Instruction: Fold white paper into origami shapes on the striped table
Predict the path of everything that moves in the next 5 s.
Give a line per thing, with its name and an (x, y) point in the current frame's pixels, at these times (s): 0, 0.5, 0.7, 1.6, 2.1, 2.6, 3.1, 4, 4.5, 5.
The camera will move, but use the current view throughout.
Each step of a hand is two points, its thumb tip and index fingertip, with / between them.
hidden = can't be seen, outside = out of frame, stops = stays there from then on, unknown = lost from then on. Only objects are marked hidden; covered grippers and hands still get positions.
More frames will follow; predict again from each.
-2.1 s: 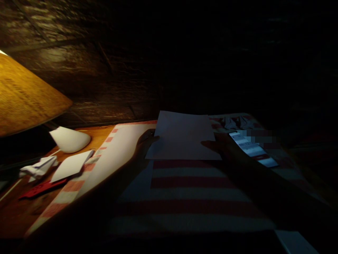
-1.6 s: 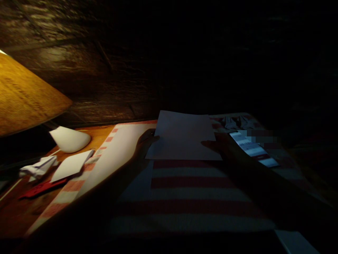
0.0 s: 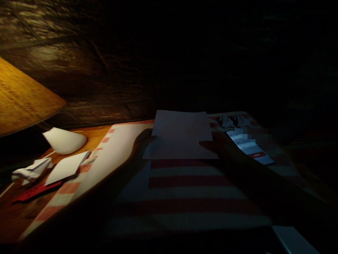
white paper sheet: (181, 135) (181, 135) (181, 135) (181, 135) (182, 135) (181, 134) (179, 126) (182, 132) (183, 129) (188, 133)
left hand: (158, 136)/(158, 133) (158, 137)/(158, 133) (158, 137)/(158, 133) (158, 136)/(158, 132) (158, 136)/(158, 133) (157, 136)/(157, 132) (145, 127)/(152, 125) (171, 147)/(163, 128) (166, 141)/(153, 125) (157, 134)/(153, 134)
right hand: (201, 143)/(195, 135) (201, 143)/(195, 136) (201, 143)/(196, 134) (201, 144)/(196, 136) (201, 143)/(197, 138) (203, 139)/(195, 129) (203, 137)/(203, 124) (204, 137)/(208, 125) (204, 141)/(214, 113) (212, 132)/(211, 129)

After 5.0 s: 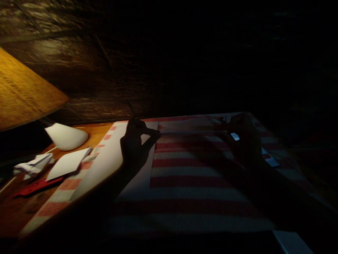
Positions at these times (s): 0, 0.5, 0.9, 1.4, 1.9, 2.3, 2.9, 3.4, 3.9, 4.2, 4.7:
white paper sheet: (191, 133) (187, 177) (188, 201) (190, 195) (188, 196) (186, 193) (186, 201) (190, 207) (186, 208) (180, 204) (184, 197)
right hand: (217, 132)/(215, 129) (220, 123)/(226, 132) (202, 155)/(203, 153) (199, 157)/(205, 161) (202, 176)/(192, 158) (209, 171)/(200, 157) (202, 174)/(195, 167) (190, 166)/(191, 168) (191, 166)/(194, 168) (194, 165)/(199, 169) (195, 164)/(203, 166)

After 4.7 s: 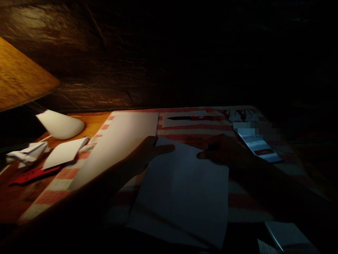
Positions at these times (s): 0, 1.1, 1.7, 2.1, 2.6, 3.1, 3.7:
white paper sheet: (185, 189) (185, 189) (181, 178) (188, 197) (188, 194) (190, 197) (180, 181)
left hand: (177, 149)/(176, 147) (176, 155)/(172, 151) (172, 144)/(170, 140) (158, 123)/(169, 148) (171, 151)/(167, 153) (174, 150)/(170, 151) (161, 134)/(157, 136)
right hand: (197, 157)/(205, 159) (200, 158)/(202, 157) (206, 138)/(210, 142) (203, 145)/(207, 148) (200, 147)/(205, 150) (201, 150)/(203, 154) (206, 138)/(212, 144)

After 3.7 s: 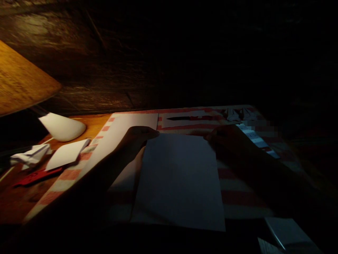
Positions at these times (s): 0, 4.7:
white paper sheet: (180, 180) (173, 175)
knife with red handle: (191, 118) (209, 139)
left hand: (161, 134)/(157, 136) (179, 189)/(195, 158)
right hand: (205, 137)/(211, 143) (214, 149)/(208, 140)

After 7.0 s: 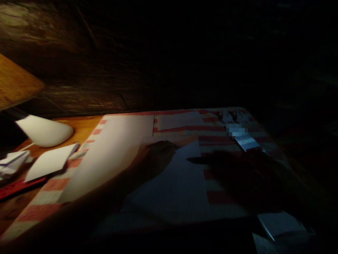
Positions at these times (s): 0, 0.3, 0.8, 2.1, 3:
white paper sheet: (170, 175) (166, 183) stops
knife with red handle: (215, 162) (207, 149) (198, 138) (197, 141) (204, 138)
left hand: (172, 152)/(176, 151) (171, 155)/(180, 152) (177, 179)/(190, 162) stops
right hand: (237, 166)/(226, 161) (218, 157)/(208, 152) (202, 147)/(199, 144) (199, 148)/(196, 147) (210, 145)/(209, 140)

